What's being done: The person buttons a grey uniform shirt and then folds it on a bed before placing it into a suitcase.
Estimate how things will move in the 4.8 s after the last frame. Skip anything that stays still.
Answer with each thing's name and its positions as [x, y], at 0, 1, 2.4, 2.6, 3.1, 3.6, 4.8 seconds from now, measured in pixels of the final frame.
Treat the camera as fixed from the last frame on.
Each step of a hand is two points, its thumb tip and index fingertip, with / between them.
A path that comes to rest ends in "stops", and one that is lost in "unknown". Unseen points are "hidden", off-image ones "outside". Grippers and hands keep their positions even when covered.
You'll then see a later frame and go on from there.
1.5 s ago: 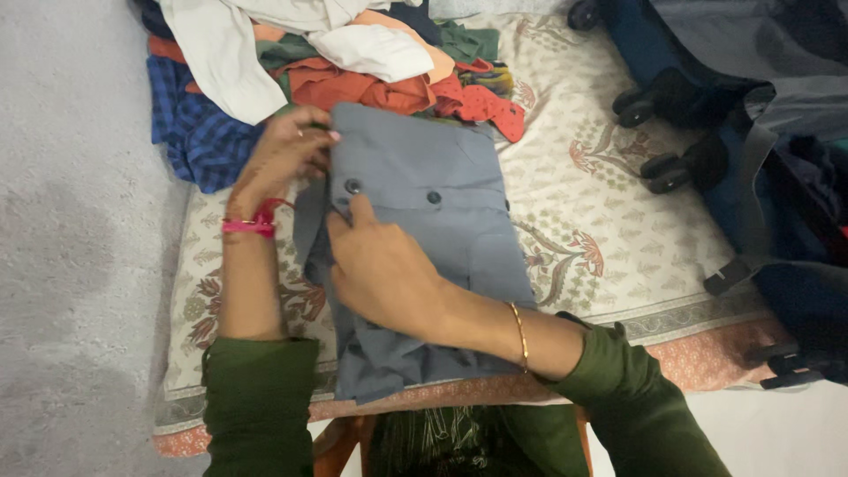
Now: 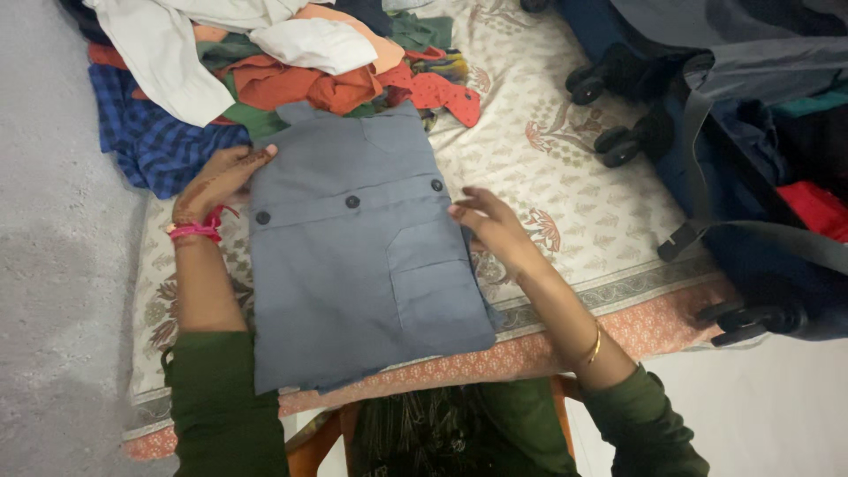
grey uniform shirt: [364, 252] [456, 204] [469, 235] [476, 255] [481, 261] [480, 252] [477, 260]
left hand: [275, 153]/[256, 174] [300, 179]/[300, 165] [399, 286]/[358, 229] [392, 313]/[367, 268] [376, 207]/[366, 194] [381, 198]/[364, 176] [402, 178]/[413, 145]
right hand: [454, 211]/[463, 189] [493, 150]/[482, 120] [584, 310]/[550, 272] [592, 337]/[558, 293] [548, 190]/[561, 169] [561, 194]/[568, 176] [502, 159]/[508, 143]

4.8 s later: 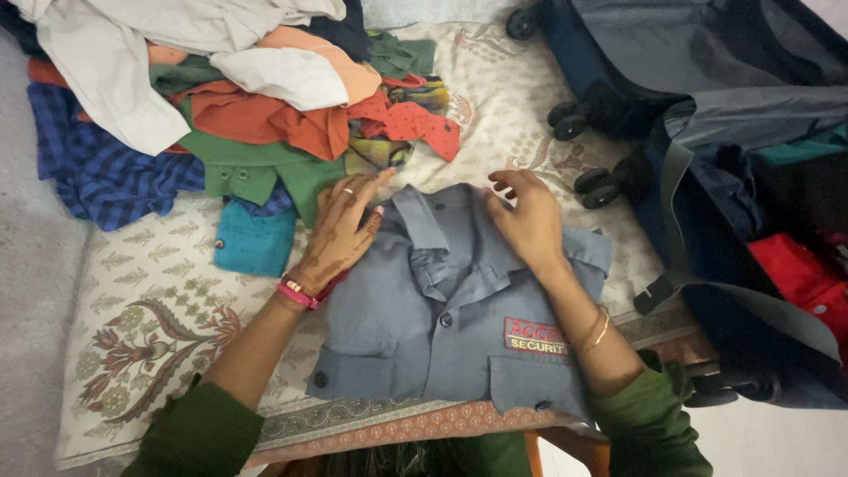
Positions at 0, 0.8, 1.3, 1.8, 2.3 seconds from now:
left hand: [380, 214]/[391, 180] [422, 233]/[436, 220] [435, 222]/[446, 214] [450, 242]/[451, 221] [447, 252]/[458, 205]
right hand: [485, 195]/[491, 178] [480, 202]/[472, 178] [517, 234]/[484, 211] [479, 243]/[468, 233] [461, 252]/[461, 229]

